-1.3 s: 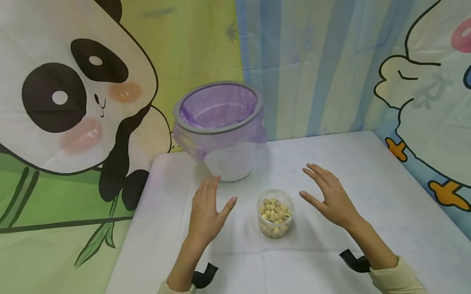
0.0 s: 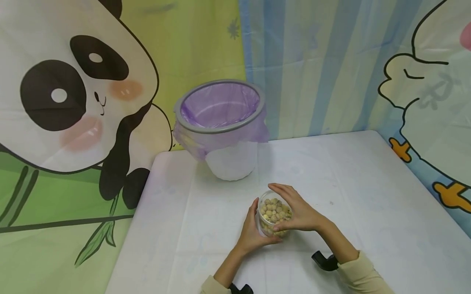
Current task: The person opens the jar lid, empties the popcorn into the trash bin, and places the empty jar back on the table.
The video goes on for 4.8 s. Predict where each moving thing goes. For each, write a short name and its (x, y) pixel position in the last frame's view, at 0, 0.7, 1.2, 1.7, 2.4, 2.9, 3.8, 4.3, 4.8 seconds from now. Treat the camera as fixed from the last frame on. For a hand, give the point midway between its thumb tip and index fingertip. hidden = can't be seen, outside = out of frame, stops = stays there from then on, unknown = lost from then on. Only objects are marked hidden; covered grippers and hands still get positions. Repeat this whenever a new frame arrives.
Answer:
clear plastic jar: (274, 220) (274, 218) (274, 219) (276, 218) (277, 211) (277, 207) stops
clear round jar lid: (275, 207) (275, 208) (276, 208) (279, 207) (287, 201) (289, 200) stops
left hand: (268, 219) (272, 217) (272, 218) (274, 218) (275, 211) stops
right hand: (270, 209) (269, 211) (269, 210) (273, 209) (282, 202) stops

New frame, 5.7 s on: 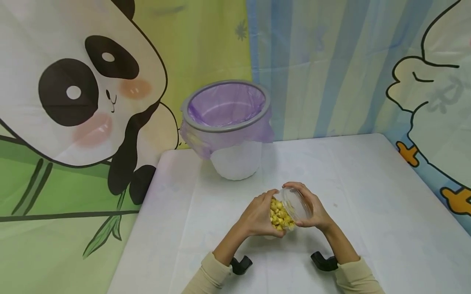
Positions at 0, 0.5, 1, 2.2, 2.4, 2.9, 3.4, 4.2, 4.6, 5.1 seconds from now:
right hand: (289, 204) (291, 210) (291, 216) (289, 205) (287, 200) (285, 203) (286, 206) (286, 212) (287, 208) (285, 205)

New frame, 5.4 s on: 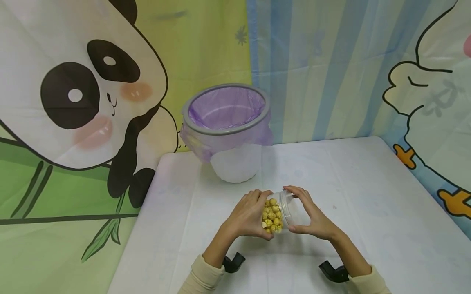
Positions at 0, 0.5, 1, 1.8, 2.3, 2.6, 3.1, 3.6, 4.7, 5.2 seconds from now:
clear round jar lid: (290, 209) (289, 211) (287, 207) (287, 210) (289, 209) (304, 195) (324, 186) (324, 191) (324, 196) (324, 197)
right hand: (286, 209) (288, 213) (287, 208) (284, 211) (289, 211) (302, 197) (321, 185) (323, 190) (324, 197) (324, 197)

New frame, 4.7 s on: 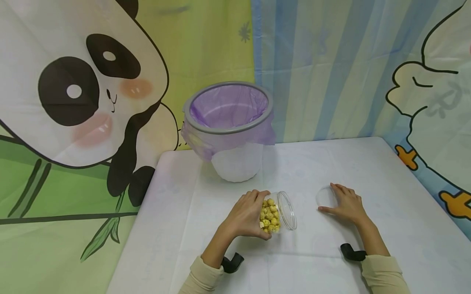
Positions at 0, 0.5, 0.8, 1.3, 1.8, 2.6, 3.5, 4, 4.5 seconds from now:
clear plastic jar: (276, 213) (276, 213) (276, 213) (275, 214) (276, 216) (272, 216) (265, 211) (248, 179) (222, 116)
left hand: (269, 215) (269, 215) (269, 215) (268, 216) (269, 218) (265, 219) (258, 213) (239, 182) (211, 121)
right hand: (325, 197) (326, 197) (327, 197) (323, 175) (299, 141) (268, 105) (262, 107) stops

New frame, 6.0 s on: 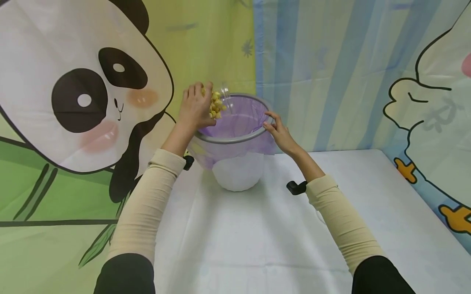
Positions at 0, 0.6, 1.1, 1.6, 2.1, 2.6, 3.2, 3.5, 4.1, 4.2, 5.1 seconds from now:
clear plastic jar: (216, 102) (220, 109) (222, 110) (220, 111) (218, 111) (216, 108) (218, 108) (218, 110) (222, 109) (223, 108) (241, 112)
left hand: (211, 103) (213, 108) (215, 106) (212, 104) (214, 103) (220, 108) (226, 112) (225, 117) (221, 108) (222, 107) (237, 113)

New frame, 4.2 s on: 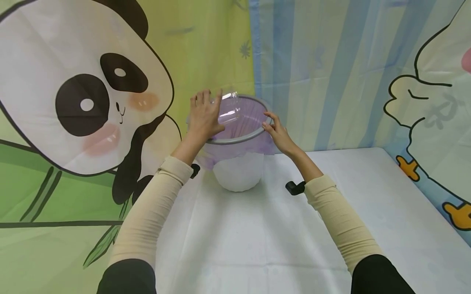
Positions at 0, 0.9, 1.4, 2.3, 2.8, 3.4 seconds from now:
clear plastic jar: (222, 109) (237, 112) (253, 173) (276, 230) (274, 235) (274, 235)
left hand: (221, 108) (234, 114) (248, 178) (273, 236) (272, 241) (271, 242)

